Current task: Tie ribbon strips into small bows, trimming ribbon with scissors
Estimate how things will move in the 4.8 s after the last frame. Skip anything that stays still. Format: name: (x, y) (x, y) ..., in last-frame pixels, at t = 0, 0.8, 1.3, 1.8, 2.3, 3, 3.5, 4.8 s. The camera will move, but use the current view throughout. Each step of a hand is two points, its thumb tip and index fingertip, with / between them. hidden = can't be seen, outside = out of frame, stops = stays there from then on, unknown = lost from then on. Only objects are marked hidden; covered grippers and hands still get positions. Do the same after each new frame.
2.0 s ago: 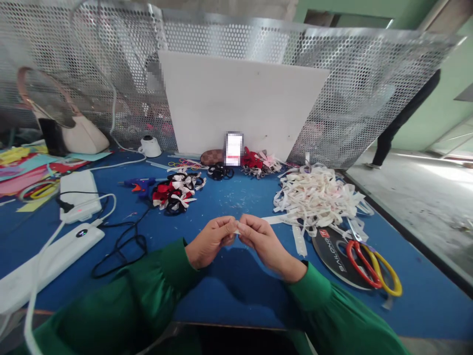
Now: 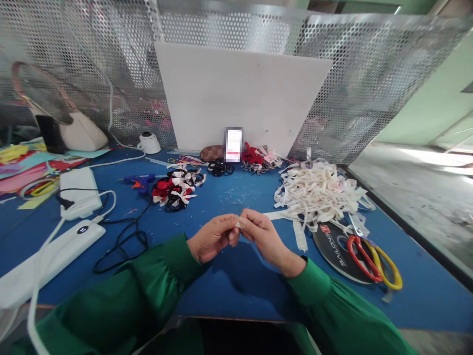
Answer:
white ribbon strip: (238, 223) (241, 220) (237, 225) (239, 219) (240, 219) (238, 223) (239, 222) (247, 216)
right hand: (238, 218)/(243, 233) (243, 216)/(247, 228) (238, 218)/(242, 233) (240, 216)/(243, 227) (240, 214)/(246, 227) (237, 218)/(244, 231) (238, 217)/(245, 231) (237, 219)/(235, 215)

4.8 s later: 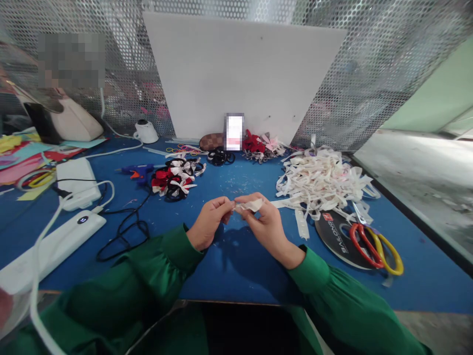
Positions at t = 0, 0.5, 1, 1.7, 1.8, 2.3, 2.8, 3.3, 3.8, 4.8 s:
white ribbon strip: (248, 205) (242, 201) (238, 201) (236, 181) (236, 182) (233, 198) (235, 199) (245, 205) (210, 60) (245, 183)
scissors with red and yellow handles: (370, 239) (370, 239) (370, 239) (370, 239) (370, 239) (370, 239) (370, 239) (369, 238) (344, 225) (282, 192)
left hand: (238, 201)/(229, 214) (233, 201)/(225, 211) (236, 198)/(226, 213) (234, 193)/(235, 200) (247, 206)/(248, 212) (253, 219)/(244, 221) (249, 218)/(244, 216) (269, 220)/(266, 218) (224, 81)/(220, 71) (260, 187)/(258, 188)
right hand: (237, 208)/(235, 204) (244, 205)/(257, 174) (249, 199)/(245, 201) (265, 191)/(262, 200) (256, 199)/(257, 210) (253, 235)/(257, 246) (345, 233)/(350, 231) (372, 248)/(376, 237) unknown

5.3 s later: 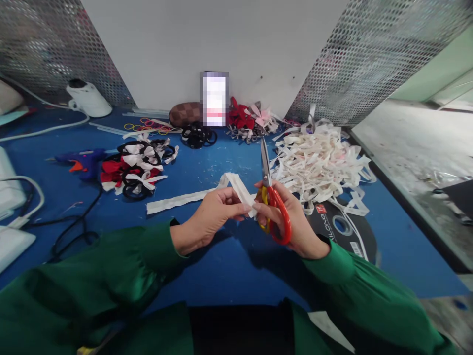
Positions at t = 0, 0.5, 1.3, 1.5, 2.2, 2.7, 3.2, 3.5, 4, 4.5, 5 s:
white ribbon strip: (224, 181) (210, 156) (212, 159) (213, 158) (214, 159) (213, 159) (215, 160) stops
scissors with red and yellow handles: (271, 199) (268, 194) (263, 200) stops
left hand: (254, 208)/(251, 202) (232, 168)/(226, 167) (234, 174)/(228, 171) (235, 175)/(229, 171) (236, 176)/(230, 172) (234, 174)/(229, 170) (236, 177)/(231, 171) (235, 175)/(231, 170) (231, 171)/(229, 166) (236, 176)/(234, 167) (229, 169)/(232, 163)
right hand: (253, 205)/(259, 188) (263, 215)/(262, 196) (254, 221)/(255, 202) (255, 221)/(255, 201) (255, 221)/(255, 202) (256, 221)/(256, 201) (254, 223)/(254, 204) stops

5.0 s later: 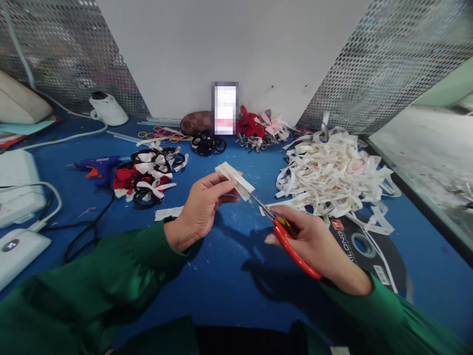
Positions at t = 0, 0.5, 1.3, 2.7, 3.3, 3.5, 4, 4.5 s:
white ribbon strip: (228, 173) (230, 175) (230, 175) (229, 175) (231, 177) (231, 178) (230, 177) (235, 180)
left hand: (240, 181)/(242, 175) (244, 187)/(243, 179) (246, 190)/(245, 180) (242, 182)/(240, 175) (242, 185)/(241, 175) (244, 188)/(242, 177) (243, 184)/(240, 174) (245, 190)/(243, 177)

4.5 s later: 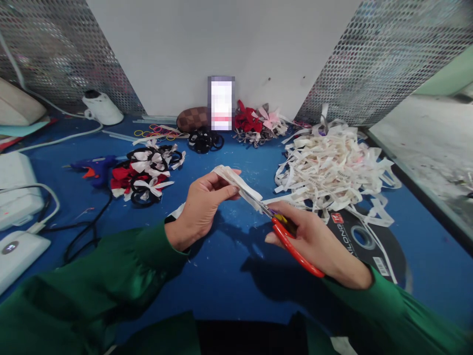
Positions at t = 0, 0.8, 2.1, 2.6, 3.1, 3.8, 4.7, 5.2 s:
left hand: (242, 186)/(240, 173) (245, 189)/(243, 175) (238, 179)/(237, 169) (242, 185)/(241, 172) (242, 184)/(240, 169) (246, 190)/(244, 175) (238, 177)/(235, 168) (240, 179)/(235, 167)

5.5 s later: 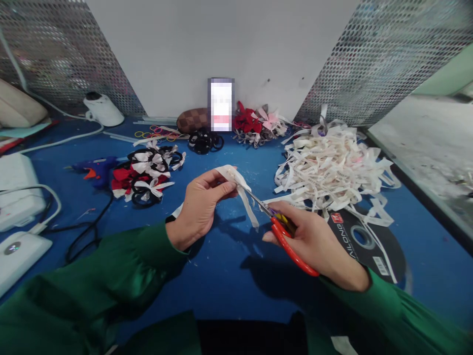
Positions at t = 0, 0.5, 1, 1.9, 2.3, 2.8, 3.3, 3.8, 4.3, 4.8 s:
left hand: (241, 182)/(238, 170) (243, 187)/(238, 165) (242, 185)/(237, 163) (237, 180)/(238, 165) (239, 181)/(237, 167) (244, 188)/(241, 171) (245, 189)/(242, 171) (247, 193)/(245, 175) (230, 172)/(238, 168) (243, 186)/(241, 170)

